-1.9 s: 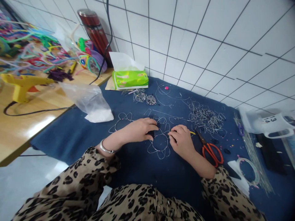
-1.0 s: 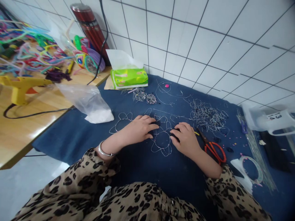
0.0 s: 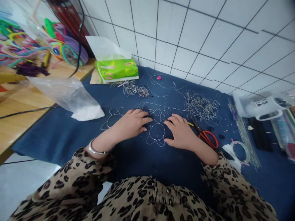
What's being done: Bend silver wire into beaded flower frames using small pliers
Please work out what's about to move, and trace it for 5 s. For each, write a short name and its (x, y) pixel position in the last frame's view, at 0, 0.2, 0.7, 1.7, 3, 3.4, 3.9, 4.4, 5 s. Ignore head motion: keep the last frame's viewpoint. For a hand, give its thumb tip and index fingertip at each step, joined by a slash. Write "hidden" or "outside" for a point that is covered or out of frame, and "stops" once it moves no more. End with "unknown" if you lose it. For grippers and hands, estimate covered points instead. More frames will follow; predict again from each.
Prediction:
left hand: (147, 127)/(153, 120) (146, 127)/(154, 120) (146, 125)/(155, 119) (146, 124)/(155, 120) (143, 124)/(153, 121) (149, 124)/(155, 121) (152, 126)/(157, 119) (152, 123)/(155, 119) (159, 128)/(161, 127)
right hand: (166, 140)/(165, 122) (169, 136)/(164, 122) (172, 132)/(165, 123) (172, 130)/(165, 124) (173, 130)/(166, 125) (171, 129)/(166, 125) (170, 127)/(166, 120) stops

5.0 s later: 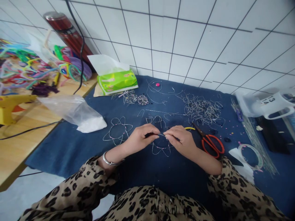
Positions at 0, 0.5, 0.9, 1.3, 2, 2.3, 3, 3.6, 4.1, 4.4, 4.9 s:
beaded silver wire flower frame: (161, 141) (161, 141) (161, 140) (159, 140) (158, 142) (158, 143) (157, 139) (157, 138) (154, 140) (154, 143) (155, 139)
left hand: (158, 136)/(160, 134) (158, 136)/(160, 136) (157, 134)/(159, 133) (151, 131)/(152, 120) (152, 149)/(154, 134) (152, 150)/(155, 132) (148, 142)/(153, 135) (144, 138)/(152, 140) (146, 139)/(152, 139) (145, 143)/(154, 141) (107, 133)/(106, 129)
right hand: (168, 136)/(164, 135) (168, 136)/(164, 135) (172, 131)/(168, 130) (167, 137)/(165, 133) (168, 151)/(163, 138) (169, 152)/(163, 139) (168, 144)/(164, 132) (170, 137)/(163, 130) stops

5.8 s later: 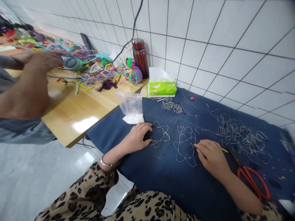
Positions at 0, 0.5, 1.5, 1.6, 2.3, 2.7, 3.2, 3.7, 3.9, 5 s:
beaded silver wire flower frame: (186, 149) (177, 141) stops
left hand: (151, 139)/(153, 132) (149, 139)/(153, 131) (144, 132)/(149, 128) (144, 132)/(149, 128) (142, 131)/(149, 129) (146, 138)/(147, 135) (143, 137)/(144, 139) (143, 136)/(143, 137) (145, 138)/(146, 135) (145, 136)/(144, 137)
right hand: (200, 151)/(195, 146) (173, 142)/(169, 135) (168, 131)/(166, 131) (168, 131)/(166, 131) (169, 131)/(165, 130) (164, 132)/(161, 130) (161, 137)/(159, 139) stops

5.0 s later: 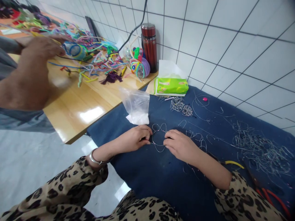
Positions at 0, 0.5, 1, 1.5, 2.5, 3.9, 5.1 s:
beaded silver wire flower frame: (159, 138) (159, 138) (159, 135) (160, 136) (161, 137) (160, 136) (165, 141)
left hand: (150, 141)/(148, 142) (150, 141)/(150, 140) (154, 129)/(161, 128) (151, 129)/(153, 132) (151, 143)/(156, 133) (146, 138)/(153, 134) (159, 145)/(170, 137)
right hand: (168, 145)/(166, 147) (168, 146)/(166, 147) (170, 140)/(163, 131) (169, 139)/(164, 130) (173, 133)/(166, 129) (175, 140)/(172, 135) (215, 195)/(207, 187)

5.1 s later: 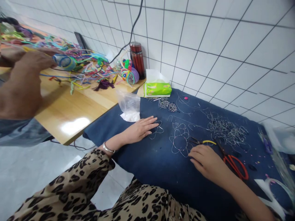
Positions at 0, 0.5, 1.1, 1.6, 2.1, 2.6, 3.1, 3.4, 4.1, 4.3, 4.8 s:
left hand: (151, 133)/(159, 125) (141, 134)/(149, 125) (143, 134)/(142, 134) (145, 135)/(144, 135) (146, 136)/(144, 135) (146, 134)/(146, 132) (153, 136)/(158, 120) (153, 136)/(155, 119) (152, 131)/(152, 119) (148, 123)/(152, 113) (161, 141)/(168, 128)
right hand: (194, 160)/(188, 157) (186, 158)/(180, 156) (155, 147)/(153, 136) (154, 147)/(153, 136) (154, 147)/(152, 136) (155, 145)/(154, 136) (154, 140)/(156, 126) (154, 140)/(157, 125) (156, 139)/(158, 126) (174, 133)/(174, 121) (202, 173)/(199, 159)

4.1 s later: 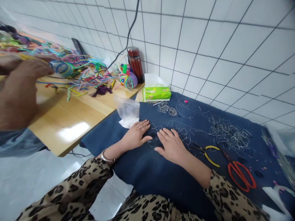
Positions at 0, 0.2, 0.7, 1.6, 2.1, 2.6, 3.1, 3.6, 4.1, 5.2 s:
beaded silver wire flower frame: (183, 142) (183, 142) (183, 142) (183, 142) (182, 151) (184, 151) (183, 150) (185, 158) (184, 163) (163, 125)
beaded silver wire flower frame: (153, 134) (153, 136) (155, 137) (159, 137) (152, 135) stops
left hand: (151, 139)/(152, 126) (147, 131)/(152, 120) (162, 148)/(169, 134) (159, 147)/(165, 135) (179, 146)/(177, 146) (179, 144)/(175, 147) (178, 142)/(175, 144) (181, 148)/(179, 150) (184, 149)/(182, 152) (160, 118)/(157, 120)
right hand: (157, 147)/(158, 133) (176, 141)/(175, 128) (207, 184)/(202, 168) (201, 191)/(196, 181) (201, 188)/(195, 180) (199, 166)/(202, 149) (197, 151)/(192, 153) (197, 152)/(193, 153) (197, 152)/(193, 158) (192, 160)/(189, 157)

